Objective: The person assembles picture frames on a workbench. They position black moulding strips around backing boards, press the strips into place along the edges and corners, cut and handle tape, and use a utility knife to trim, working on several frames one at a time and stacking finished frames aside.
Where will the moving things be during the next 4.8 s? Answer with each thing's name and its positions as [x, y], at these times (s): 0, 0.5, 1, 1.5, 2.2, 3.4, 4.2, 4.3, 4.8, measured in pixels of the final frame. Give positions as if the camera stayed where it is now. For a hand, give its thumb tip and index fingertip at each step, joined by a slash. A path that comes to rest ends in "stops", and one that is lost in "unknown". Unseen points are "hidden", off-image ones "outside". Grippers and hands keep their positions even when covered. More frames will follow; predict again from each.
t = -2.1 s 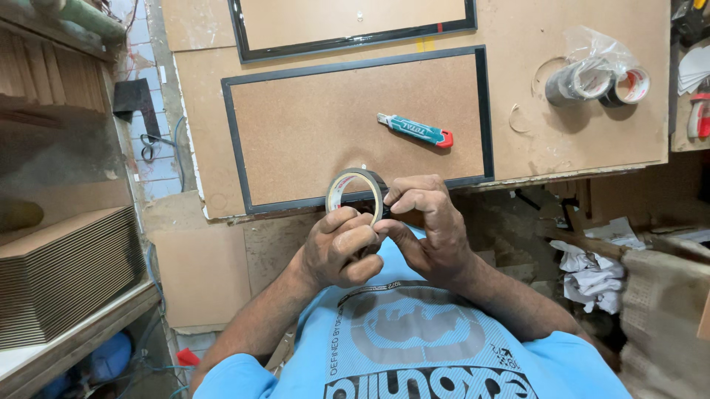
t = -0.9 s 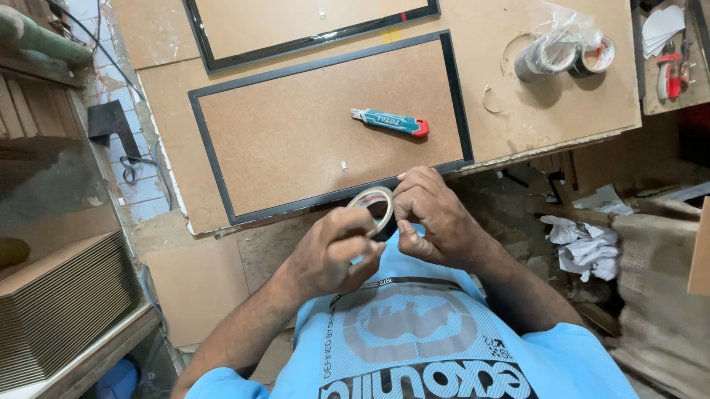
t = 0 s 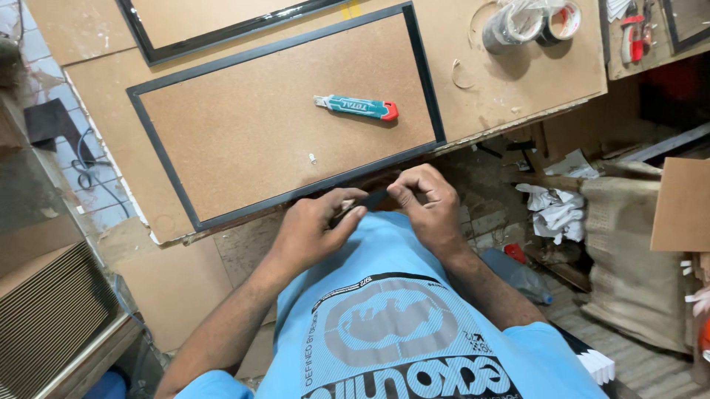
black tape roll: [344, 212] [241, 212] [250, 204] [248, 215] [249, 221] [162, 238] stops
left hand: [356, 215]/[354, 198] [264, 212]/[255, 211] [267, 201]/[260, 203] [266, 202]/[258, 204] [267, 203]/[257, 204] [178, 239]/[180, 232] stops
right hand: [395, 191]/[398, 192] [444, 145]/[449, 148] [441, 137]/[447, 139] [438, 139]/[457, 135] [409, 179]/[435, 141] [377, 185]/[384, 151] [251, 232]/[252, 202] [197, 245]/[185, 223] [323, 142]/[318, 107]

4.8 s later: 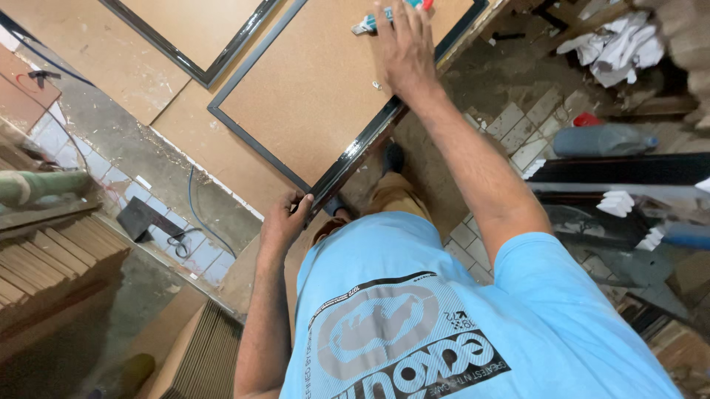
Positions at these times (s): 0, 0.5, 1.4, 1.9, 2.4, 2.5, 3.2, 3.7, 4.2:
black tape roll: [294, 207] [301, 200] [299, 204] [291, 177] [328, 71] [339, 56] [236, 62] [240, 73] [239, 70]
teal and red utility knife: [388, 16] [350, 158] [338, 162] [328, 157] [343, 77] stops
left hand: [310, 197]/[304, 201] [311, 191]/[307, 194] [309, 192]/[306, 200] [301, 169]/[297, 164] [344, 55]/[336, 60] [357, 41]/[347, 43] [256, 48]/[250, 57] [253, 46]/[246, 57] [251, 44]/[243, 50]
right hand: [392, 41]/[377, 2] [334, 169]/[347, 164] [312, 189]/[327, 168] [318, 167]/[322, 147] [355, 48]/[347, 26] [360, 30]/[359, 20] outside outside outside

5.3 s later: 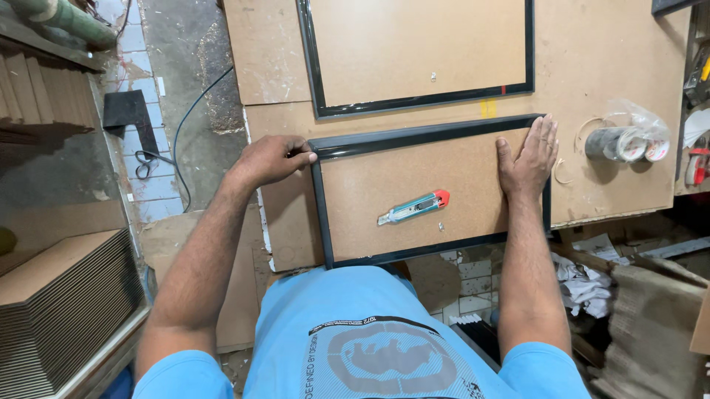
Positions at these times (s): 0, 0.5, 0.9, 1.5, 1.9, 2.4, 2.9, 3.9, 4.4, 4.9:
black tape roll: [291, 155] [288, 151] [285, 158] [275, 163] [277, 163] [290, 152] [292, 150] [305, 169] [323, 274] [358, 278]
teal and red utility knife: [414, 207] [414, 207] [414, 207] [414, 207] [414, 207] [372, 188] [327, 165] [341, 115] [409, 187] [413, 188]
left hand: [312, 159]/[306, 159] [310, 153]/[301, 157] [311, 153]/[301, 157] [308, 153]/[298, 154] [308, 155]/[296, 162] [310, 152]/[302, 150] [314, 148]/[303, 151] [313, 170]/[304, 167] [330, 261]/[324, 257] [365, 263]/[357, 261]
right hand: [497, 136]/[543, 114] [497, 134]/[545, 111] [497, 136]/[546, 113] [267, 204]/[323, 150] [404, 166]/[449, 143] [359, 205]/[368, 184] [320, 186]/[328, 153] [310, 145]/[348, 141] [396, 213]/[401, 192] [365, 255]/[367, 249]

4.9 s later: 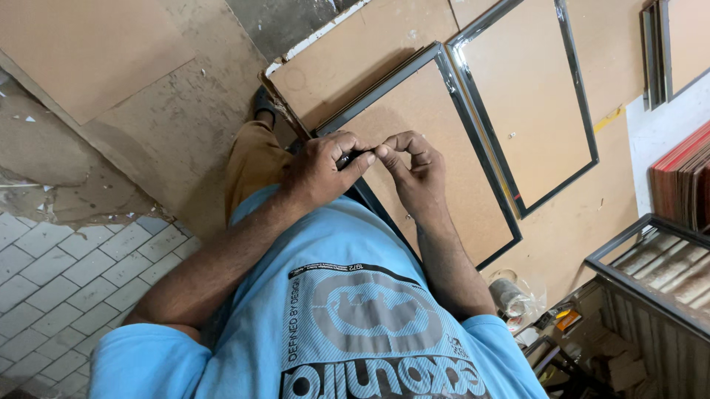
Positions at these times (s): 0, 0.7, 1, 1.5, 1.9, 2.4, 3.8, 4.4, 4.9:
black tape roll: [347, 158] [308, 155] [305, 151] [299, 150] [295, 152] [295, 148] [305, 150] [297, 124] [312, 116]
teal and red utility knife: [421, 171] [422, 175] [422, 175] [422, 175] [422, 175] [422, 175] [340, 159] [366, 187] [442, 283]
black picture frame with backing board: [422, 162] [422, 162] [422, 162] [422, 162] [422, 162] [422, 162] [422, 162] [422, 162] [422, 192]
left hand: [373, 156]/[363, 149] [328, 151]/[318, 149] [325, 147]/[312, 145] [320, 142]/[308, 144] [315, 143]/[307, 147] [314, 139]/[306, 143] [328, 141]/[322, 140] [317, 128]/[311, 124] [324, 132]/[320, 105]
right hand: [380, 152]/[383, 150] [438, 52]/[443, 60] [433, 44]/[439, 56] [433, 40]/[441, 54] [429, 40]/[454, 33] [429, 42]/[461, 30] [339, 171]/[351, 164] [354, 184]/[370, 180] [442, 281]/[448, 283]

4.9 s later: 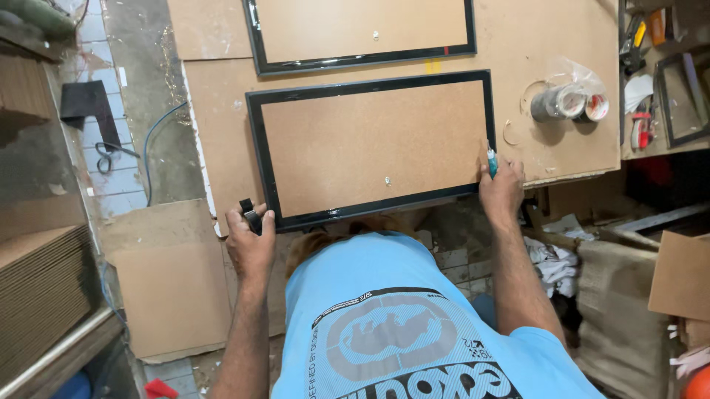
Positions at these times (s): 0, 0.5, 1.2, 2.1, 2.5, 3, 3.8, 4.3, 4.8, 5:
black tape roll: [252, 218] [218, 199] [251, 55] [258, 45] [381, 154] [453, 195] [496, 204] [498, 198] stops
teal and red utility knife: [491, 163] [526, 151] [471, 37] [513, 41] [510, 139] [494, 167] [519, 57] [501, 56] stops
black picture frame with backing board: [375, 149] [380, 141] [354, 2] outside [500, 35] stops
left hand: [269, 215]/[247, 207] [248, 187]/[214, 179] [282, 78]/[244, 38] [283, 46]/[252, 30] [394, 148]/[393, 148] [469, 185]/[462, 180] [505, 192]/[495, 193] [505, 181]/[504, 188] stops
right hand: [484, 167]/[491, 161] [509, 151]/[506, 146] [460, 44]/[478, 33] [497, 44]/[502, 43] [492, 134]/[486, 132] [475, 181]/[475, 169] [507, 67]/[514, 62] [491, 66]/[500, 61] stops

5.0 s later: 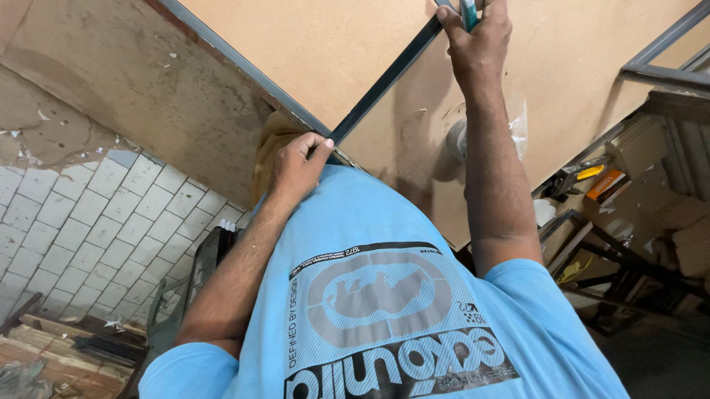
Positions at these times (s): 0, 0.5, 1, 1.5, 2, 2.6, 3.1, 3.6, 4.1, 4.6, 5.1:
black tape roll: [311, 152] [316, 146] [318, 144] [318, 145] [330, 124] [262, 104] [190, 89] outside outside outside outside
teal and red utility knife: [469, 13] [384, 116] [352, 139] [372, 154] [364, 116] [348, 132] [296, 165] [315, 170] [331, 168] [334, 167] [245, 138]
left hand: [330, 142]/[327, 152] [335, 140]/[328, 142] [339, 137]/[328, 138] [339, 138]/[329, 138] [335, 129]/[339, 122] [276, 112]/[282, 102] [198, 110]/[225, 100] outside outside outside outside
right hand: [443, 9]/[463, 11] [361, 109]/[381, 122] [338, 147]/[352, 139] [355, 155]/[374, 159] [343, 122]/[359, 122] [322, 116]/[325, 109] [281, 139]/[279, 147] [309, 149]/[310, 156] [327, 147]/[329, 156] [329, 148]/[345, 164] [276, 138]/[292, 117]

